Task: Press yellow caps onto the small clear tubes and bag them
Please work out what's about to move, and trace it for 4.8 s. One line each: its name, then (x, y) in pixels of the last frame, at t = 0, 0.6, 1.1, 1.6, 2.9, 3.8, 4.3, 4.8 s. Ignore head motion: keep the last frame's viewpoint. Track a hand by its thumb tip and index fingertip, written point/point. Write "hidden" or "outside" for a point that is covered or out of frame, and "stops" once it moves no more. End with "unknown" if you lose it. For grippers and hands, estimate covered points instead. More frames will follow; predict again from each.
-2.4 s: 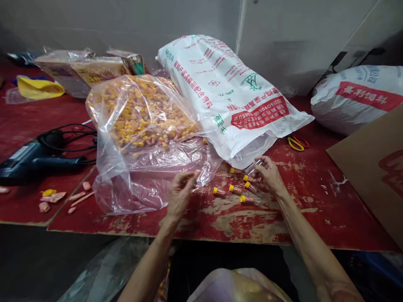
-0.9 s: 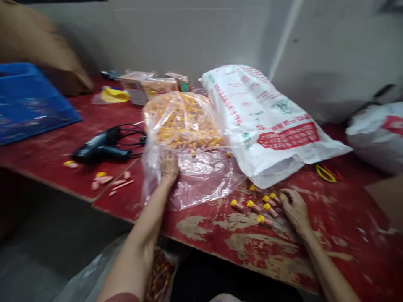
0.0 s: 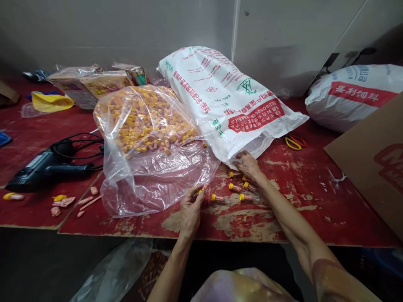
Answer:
clear tube with yellow cap: (247, 198) (247, 198) (247, 198) (247, 198) (247, 196) (254, 215) (232, 238) hidden
small clear tube: (237, 161) (253, 191) (246, 215) (257, 212) (229, 234) (233, 235) hidden hidden
yellow cap with pink tip: (201, 192) (226, 197) (236, 214) (251, 211) (223, 219) (227, 220) hidden hidden
left hand: (204, 191)/(202, 186) (226, 201)/(223, 195) (235, 216)/(238, 209) (237, 218)/(237, 208) (231, 218)/(230, 213) (237, 217)/(241, 213) (233, 224)/(233, 217) (243, 220)/(239, 214)
right hand: (236, 162)/(236, 159) (253, 195)/(253, 186) (242, 218)/(240, 214) (258, 208)/(255, 207) (248, 201)/(247, 195) (257, 216)/(254, 214) (258, 194)/(258, 191) (263, 200)/(268, 205)

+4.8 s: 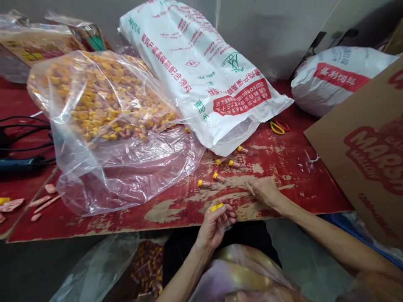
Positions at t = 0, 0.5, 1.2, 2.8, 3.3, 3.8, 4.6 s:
clear tube with yellow cap: (220, 178) (220, 178) (220, 178) hidden (120, 279) hidden hidden
left hand: (229, 206)/(226, 199) (223, 207)/(222, 204) (225, 206)/(228, 201) (204, 214)/(208, 199) (118, 276)/(121, 267) unknown
right hand: (248, 184)/(252, 188) (243, 162)/(240, 160) (254, 185)/(258, 188) (252, 192)/(256, 196) (123, 295)/(122, 275) outside/(124, 292) (247, 189)/(254, 192)

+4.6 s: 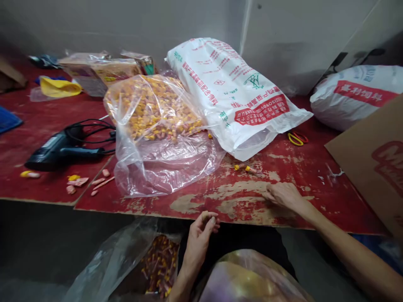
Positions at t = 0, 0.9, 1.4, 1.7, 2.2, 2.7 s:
left hand: (217, 218)/(217, 217) (237, 201)/(233, 197) (241, 201)/(237, 199) (241, 200)/(238, 195) (234, 204)/(231, 197) (234, 204)/(233, 197)
right hand: (264, 193)/(271, 197) (254, 174)/(253, 169) (266, 183)/(273, 187) (263, 184)/(266, 187) (245, 172)/(244, 168) (258, 183)/(262, 186)

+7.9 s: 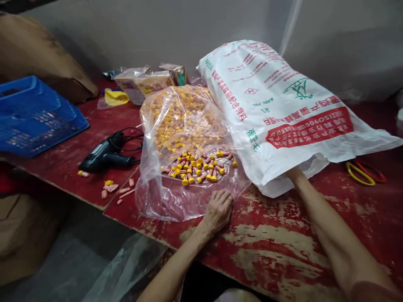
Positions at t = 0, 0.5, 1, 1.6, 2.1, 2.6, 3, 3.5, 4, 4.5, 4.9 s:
yellow cap with pink tip: hidden hidden (219, 197) (254, 236) (259, 241) (260, 220) (261, 206) (267, 198) hidden hidden hidden
small clear tube: hidden hidden hidden outside (268, 300) (269, 260) (270, 238) (288, 227) (288, 227) hidden hidden
yellow cap with pink tip: hidden hidden hidden hidden hidden hidden hidden hidden (227, 201) (253, 236) (257, 246)
small clear tube: hidden hidden hidden hidden hidden hidden hidden hidden (295, 176) (272, 240) (276, 251)
left hand: (230, 203)/(235, 198) (214, 180)/(217, 177) (221, 204)/(218, 199) (259, 251)/(252, 243) (257, 254)/(258, 246) (237, 236)/(240, 228) (212, 191)/(213, 188) (215, 174)/(213, 174) (227, 200)/(223, 196) (252, 238)/(245, 227) (258, 249)/(251, 237)

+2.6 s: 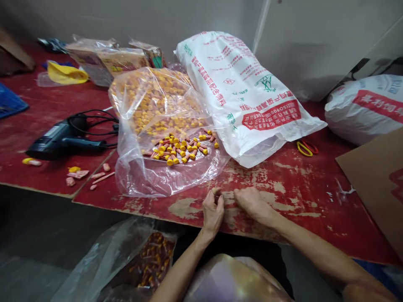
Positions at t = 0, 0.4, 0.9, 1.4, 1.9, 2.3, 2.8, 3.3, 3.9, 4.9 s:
yellow cap with pink tip: (237, 190) (238, 180) (242, 173) hidden hidden hidden hidden hidden hidden hidden
small clear tube: (242, 193) (243, 183) (254, 173) (254, 173) hidden hidden hidden hidden hidden hidden
yellow cap with pink tip: hidden hidden hidden (210, 169) (231, 189) (234, 196) (230, 191) (230, 185) stops
small clear tube: hidden hidden hidden (262, 151) (245, 190) (247, 195) (237, 192) (237, 188) stops
yellow cap with pink tip: hidden hidden hidden hidden hidden hidden hidden hidden (230, 185) (237, 178)
small clear tube: hidden hidden hidden hidden hidden hidden hidden hidden (260, 171) (243, 181)
left hand: (219, 197)/(221, 191) (196, 166)/(196, 164) (198, 153)/(196, 154) (210, 170)/(206, 168) (231, 192)/(225, 188) (235, 199)/(230, 194) (223, 192)/(227, 188) (185, 157)/(184, 159) (228, 187)/(223, 184) (181, 159)/(175, 158)

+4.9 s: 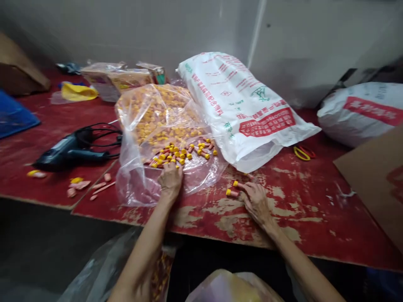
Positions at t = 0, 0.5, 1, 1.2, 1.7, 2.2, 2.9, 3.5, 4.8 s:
yellow cap with pink tip: hidden hidden (216, 189) (232, 199) (235, 190) (237, 181) (237, 181) (237, 181) hidden
small clear tube: hidden hidden (257, 177) (244, 200) (231, 202) (243, 185) (243, 185) (243, 185) hidden
small clear tube: hidden hidden hidden hidden hidden hidden (263, 158) (247, 199) (232, 195)
left hand: (182, 166)/(177, 166) (180, 172)/(179, 170) (214, 191)/(212, 188) (233, 201)/(232, 194) (223, 200)/(226, 193) (172, 166)/(169, 165) (224, 200)/(219, 196) (230, 200)/(228, 195) (178, 158)/(177, 157)
right hand: (245, 192)/(241, 186) (251, 150)/(249, 148) (255, 177)/(257, 170) (242, 203)/(242, 197) (232, 207)/(229, 201) (255, 177)/(251, 173) (262, 163)/(261, 159) (255, 202)/(248, 197) (252, 176)/(248, 172)

